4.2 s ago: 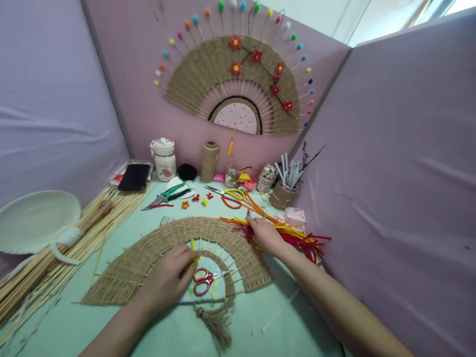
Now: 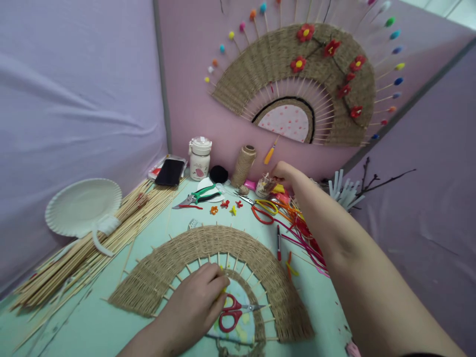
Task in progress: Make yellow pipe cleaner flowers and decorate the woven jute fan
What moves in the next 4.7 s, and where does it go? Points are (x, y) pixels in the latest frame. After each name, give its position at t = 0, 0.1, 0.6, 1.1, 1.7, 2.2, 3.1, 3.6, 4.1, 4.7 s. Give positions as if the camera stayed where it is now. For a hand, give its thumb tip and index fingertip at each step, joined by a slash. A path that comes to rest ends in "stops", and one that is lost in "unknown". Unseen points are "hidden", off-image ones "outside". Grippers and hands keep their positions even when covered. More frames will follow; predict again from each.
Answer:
yellow pipe cleaner flower: (222, 283) (224, 285) (225, 288) (226, 290) (220, 297) stops
thin silver wire: hidden hidden (272, 170) (250, 206) (253, 207) (253, 209) (266, 218) (241, 280) (245, 282) (244, 271)
left hand: (222, 291)/(231, 291) (223, 292)/(231, 292) (223, 294)/(231, 294) (224, 294)/(232, 292) (218, 270)/(222, 261) (264, 217)/(260, 203) (265, 215)/(263, 215) (235, 260)/(247, 273) (249, 293)/(244, 270) (241, 278)/(235, 258)
right hand: (267, 177)/(270, 177) (269, 179)/(271, 180) (278, 166)/(277, 172) (251, 208)/(255, 211) (254, 209)/(256, 214) (254, 208)/(260, 214) (270, 225)/(272, 228) (246, 286)/(242, 285) (254, 292)/(245, 286) (259, 286)/(249, 276)

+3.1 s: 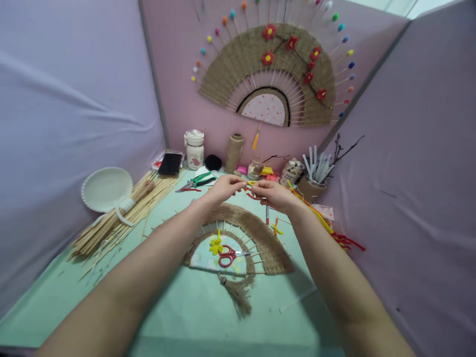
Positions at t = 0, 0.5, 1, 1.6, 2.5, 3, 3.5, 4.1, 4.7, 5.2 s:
thin silver wire: (248, 185) (228, 223) (231, 222) (230, 217) (234, 220) (231, 223) (233, 234) (229, 226) (228, 225) (235, 221)
left hand: (247, 183)/(247, 185) (223, 209)/(233, 219) (233, 227)/(231, 217) (228, 220)/(224, 212) (220, 238)/(219, 229) (218, 247)/(220, 247) (227, 236)/(227, 229) (229, 227)/(228, 223) (228, 227)/(228, 223) (220, 233)/(217, 232)
right hand: (250, 188)/(254, 193) (231, 225)/(230, 228) (236, 226)/(231, 225) (240, 224)/(234, 220) (240, 221)/(238, 222) (237, 225)/(236, 224) (242, 222)/(241, 221) (234, 225)/(230, 227) (233, 226)/(230, 228) (238, 222)/(237, 224)

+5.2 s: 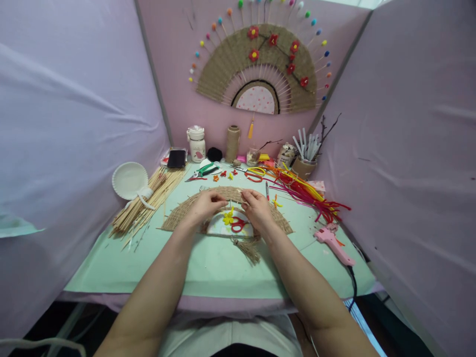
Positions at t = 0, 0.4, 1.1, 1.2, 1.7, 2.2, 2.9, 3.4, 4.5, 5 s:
yellow pipe cleaner flower: (228, 216) (231, 211) (231, 196) (232, 196) (234, 201) (231, 196) (228, 194) (226, 192) (232, 198) (233, 198)
left hand: (229, 204)/(226, 204) (232, 208)/(231, 209) (234, 200)/(227, 194) (235, 202)/(229, 194) (237, 204)/(232, 198) (234, 199)/(231, 198) (230, 197)/(227, 193) (226, 194)/(223, 191) (233, 199)/(229, 195) (236, 201)/(232, 198)

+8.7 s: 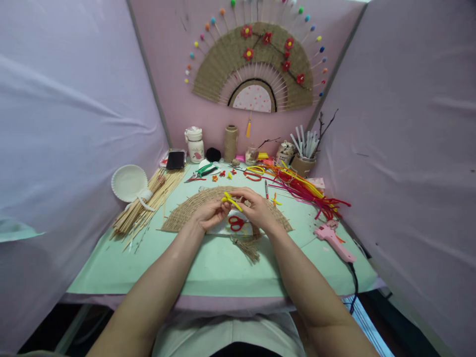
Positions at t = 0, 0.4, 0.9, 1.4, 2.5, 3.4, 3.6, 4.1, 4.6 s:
right hand: (234, 202)/(228, 195) (235, 199)/(232, 198) (235, 200)/(237, 205) (238, 196)/(241, 192) (237, 197)/(235, 200) (237, 201)/(232, 199) (237, 204)/(232, 195) (238, 202)/(233, 201) (236, 199)/(236, 202)

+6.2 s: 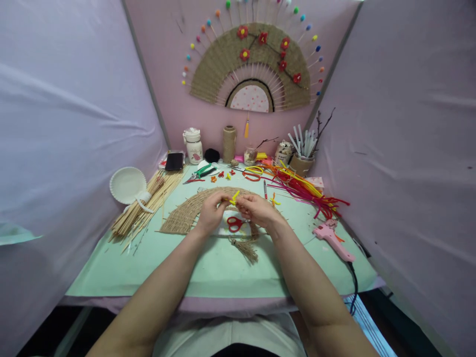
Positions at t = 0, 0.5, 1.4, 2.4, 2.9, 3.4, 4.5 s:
left hand: (231, 203)/(230, 200) (231, 203)/(231, 201) (232, 199)/(229, 198) (233, 205)/(235, 204) (227, 194)/(223, 195) (230, 198)/(230, 196) (232, 203)/(232, 202)
right hand: (236, 197)/(240, 206) (233, 202)/(231, 200) (243, 190)/(238, 197) (233, 199)/(243, 206) (231, 200)/(232, 202) (233, 199)/(233, 203) (236, 202)/(236, 204)

